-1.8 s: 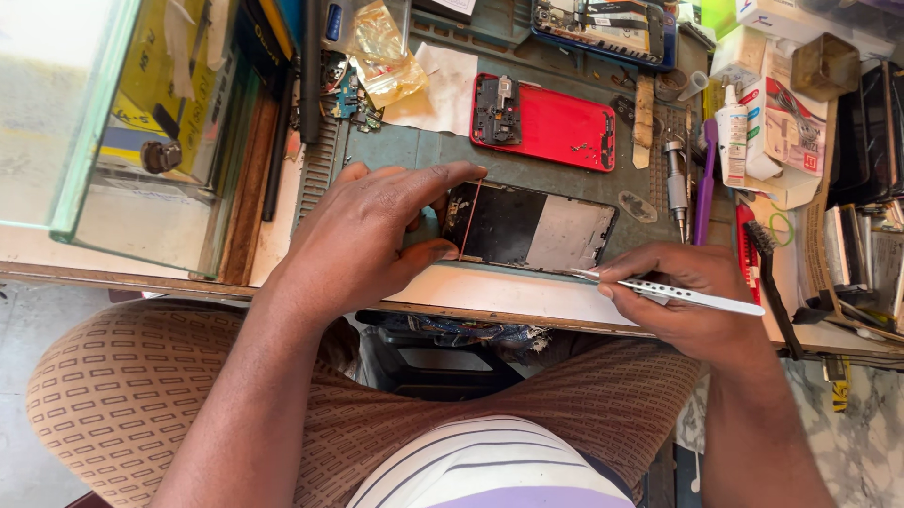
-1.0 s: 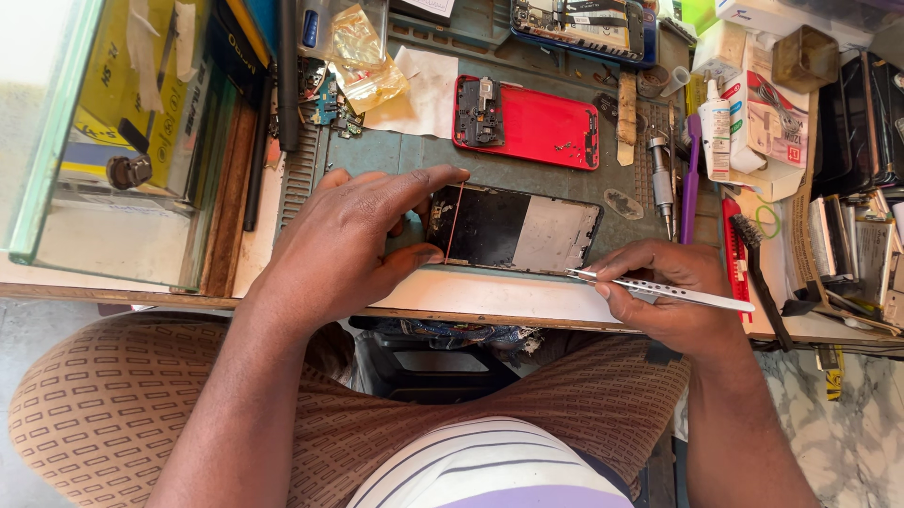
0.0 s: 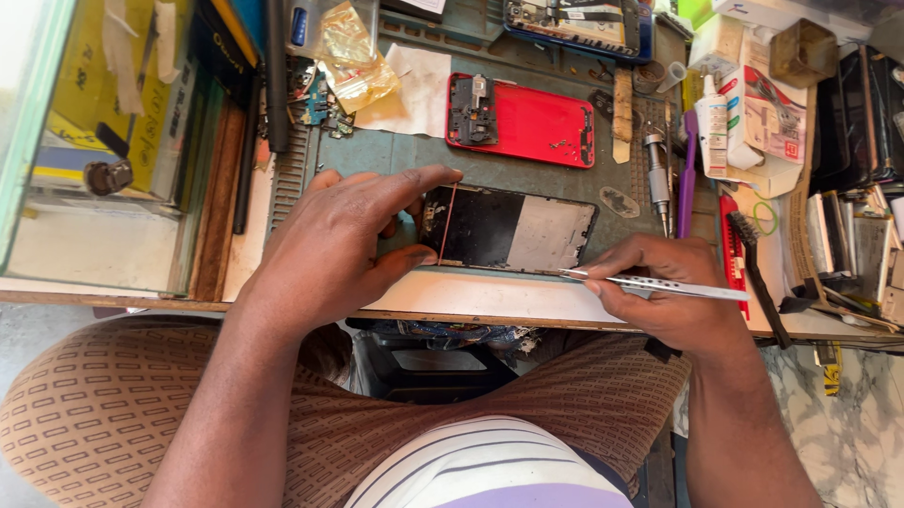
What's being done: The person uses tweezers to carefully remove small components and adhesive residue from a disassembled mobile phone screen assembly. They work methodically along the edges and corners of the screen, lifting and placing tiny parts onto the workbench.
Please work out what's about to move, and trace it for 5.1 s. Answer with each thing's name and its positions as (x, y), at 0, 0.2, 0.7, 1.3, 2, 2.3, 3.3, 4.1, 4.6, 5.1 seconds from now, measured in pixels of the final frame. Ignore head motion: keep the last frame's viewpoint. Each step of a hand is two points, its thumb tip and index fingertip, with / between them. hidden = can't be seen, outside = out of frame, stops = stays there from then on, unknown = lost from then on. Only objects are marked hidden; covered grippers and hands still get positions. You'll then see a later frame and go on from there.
silver metal tweezers: (654, 284) (648, 283) (659, 284) (659, 291) (648, 292) (581, 288) (570, 280) (571, 279) (552, 284) (555, 285)
left hand: (429, 258)/(450, 169) (430, 257)/(451, 170) (431, 259)/(453, 169) (432, 257)/(452, 170) (433, 258)/(452, 170) (433, 259)/(449, 169) (405, 244)/(443, 169) (407, 248)/(442, 168) stops
right hand: (594, 290)/(602, 277) (585, 287)/(593, 277) (595, 284)/(602, 276) (593, 291)/(600, 274) (581, 289)/(588, 272) (526, 288)/(531, 269) (507, 286)/(506, 267) (509, 279)/(514, 263) (492, 282)/(499, 269) (492, 282)/(494, 269)

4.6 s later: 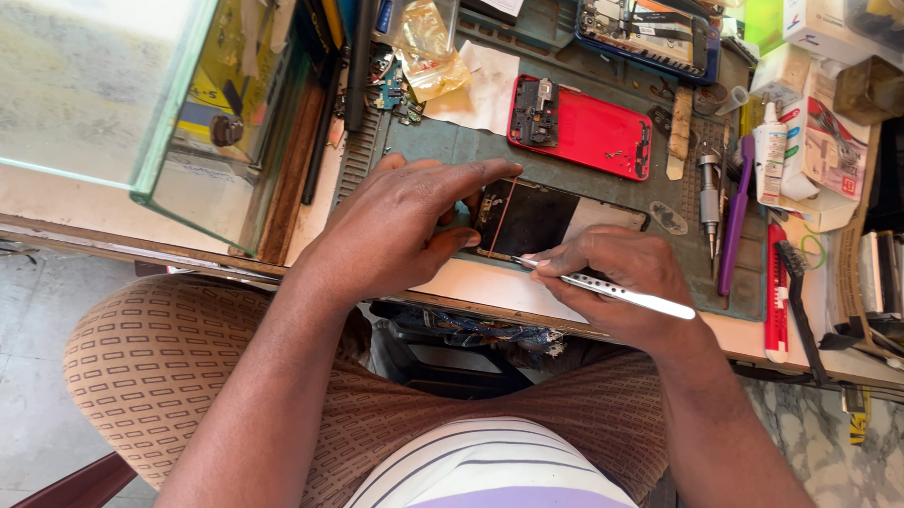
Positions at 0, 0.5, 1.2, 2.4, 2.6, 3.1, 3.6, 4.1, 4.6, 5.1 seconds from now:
silver metal tweezers: (603, 288) (607, 290) (607, 288) (611, 288) (614, 288) (598, 288) (591, 284) (559, 293) (565, 289) (548, 285)
left hand: (467, 237)/(511, 163) (466, 239)/(510, 164) (470, 241)/(513, 163) (468, 239)/(511, 163) (466, 241)/(512, 164) (469, 241)/(511, 162) (471, 232)/(507, 144) (471, 240)/(506, 159) stops
right hand: (541, 280)/(551, 268) (542, 280)/(548, 266) (544, 281)/(556, 269) (546, 282)/(558, 268) (547, 279)/(559, 267) (536, 282)/(549, 265) (537, 280)/(547, 262) (517, 281)/(528, 277) (522, 278)/(540, 272) (523, 281)/(529, 270)

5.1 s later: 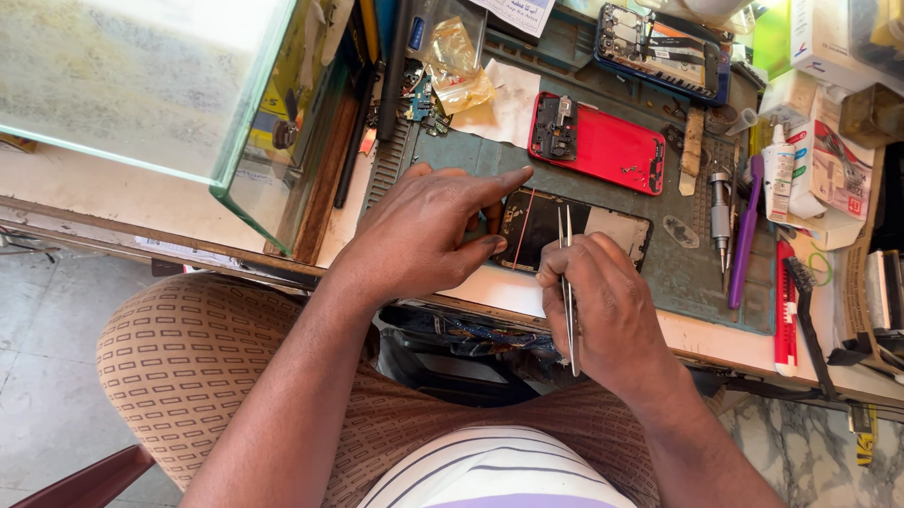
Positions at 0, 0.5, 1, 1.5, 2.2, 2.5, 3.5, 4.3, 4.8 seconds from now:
silver metal tweezers: (569, 291) (706, 321) (680, 335) (750, 332) (737, 321) (732, 321) (725, 312) (715, 318) (706, 315)
right hand: (544, 287)/(552, 276) (652, 299)/(682, 300) (628, 326)/(655, 317) (723, 311)/(720, 269) (685, 308)/(681, 294) (675, 309)/(681, 299) (668, 313)/(671, 300) (654, 314)/(659, 297) (643, 310)/(649, 297)

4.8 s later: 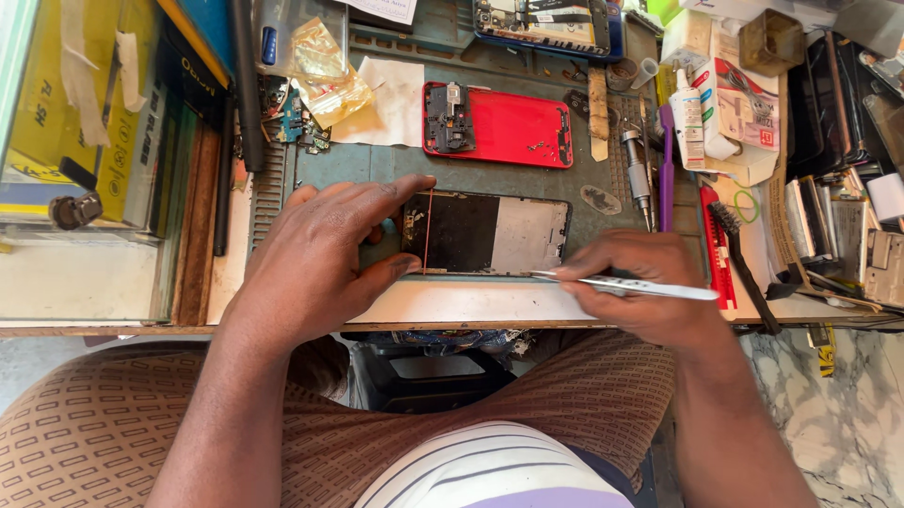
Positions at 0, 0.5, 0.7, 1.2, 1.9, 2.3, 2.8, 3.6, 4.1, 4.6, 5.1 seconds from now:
silver metal tweezers: (624, 284) (588, 287) (577, 285) (561, 285) (625, 285) (641, 288) (636, 304) (648, 304) (626, 350) (633, 382) (647, 313)
right hand: (565, 290)/(568, 276) (535, 292)/(534, 273) (524, 292)/(524, 273) (513, 293)/(507, 272) (565, 289)/(563, 269) (588, 294)/(585, 272) (579, 280)/(587, 269) (598, 283)/(593, 273) (575, 321)/(577, 308) (590, 340)/(591, 331) (637, 332)/(592, 276)

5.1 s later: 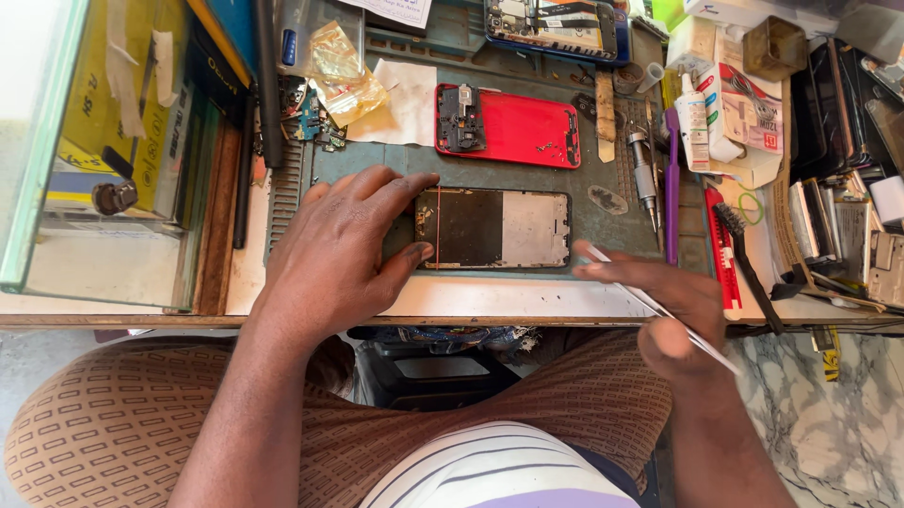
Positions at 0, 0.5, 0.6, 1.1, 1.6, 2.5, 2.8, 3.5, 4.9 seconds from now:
silver metal tweezers: (661, 310) (634, 296) (646, 287) (622, 289) (616, 290) (604, 288) (601, 283) (632, 309) (603, 281)
right hand: (653, 329)/(605, 274) (584, 274)/(571, 261) (604, 267)/(583, 259) (592, 270)/(579, 258) (589, 270)/(573, 261) (561, 275)/(564, 259) (565, 275)/(569, 256) (586, 302)/(600, 289) (565, 265)/(526, 237)

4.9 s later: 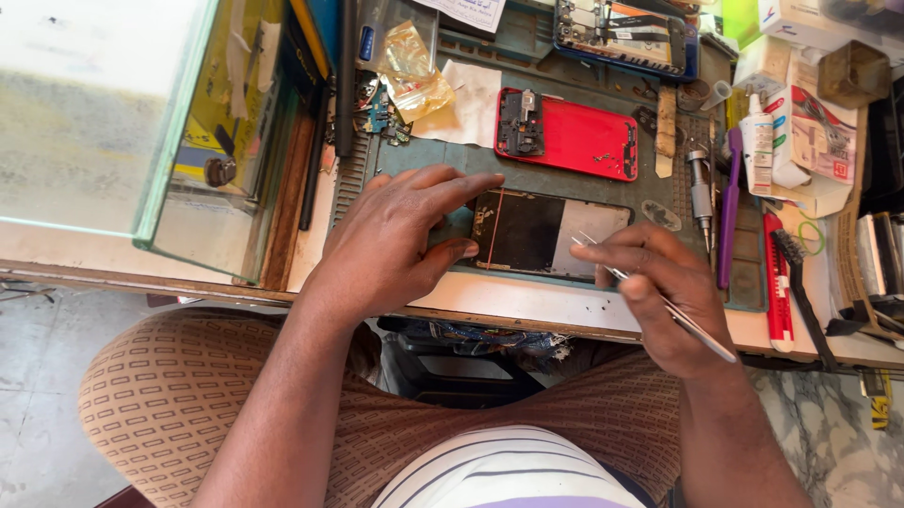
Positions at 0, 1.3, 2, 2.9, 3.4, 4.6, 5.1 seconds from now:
silver metal tweezers: (655, 296) (576, 245) (562, 193) (558, 190) (559, 188) (555, 198) (557, 197)
left hand: (464, 246)/(497, 172) (473, 244)/(474, 170) (497, 273)/(491, 261) (497, 269)/(487, 262) stops
right hand: (616, 277)/(579, 245) (536, 240)/(529, 214) (520, 207)/(519, 189) (511, 201)/(513, 188) (512, 193)/(514, 187) (507, 203)/(510, 189) (505, 202)/(512, 191)

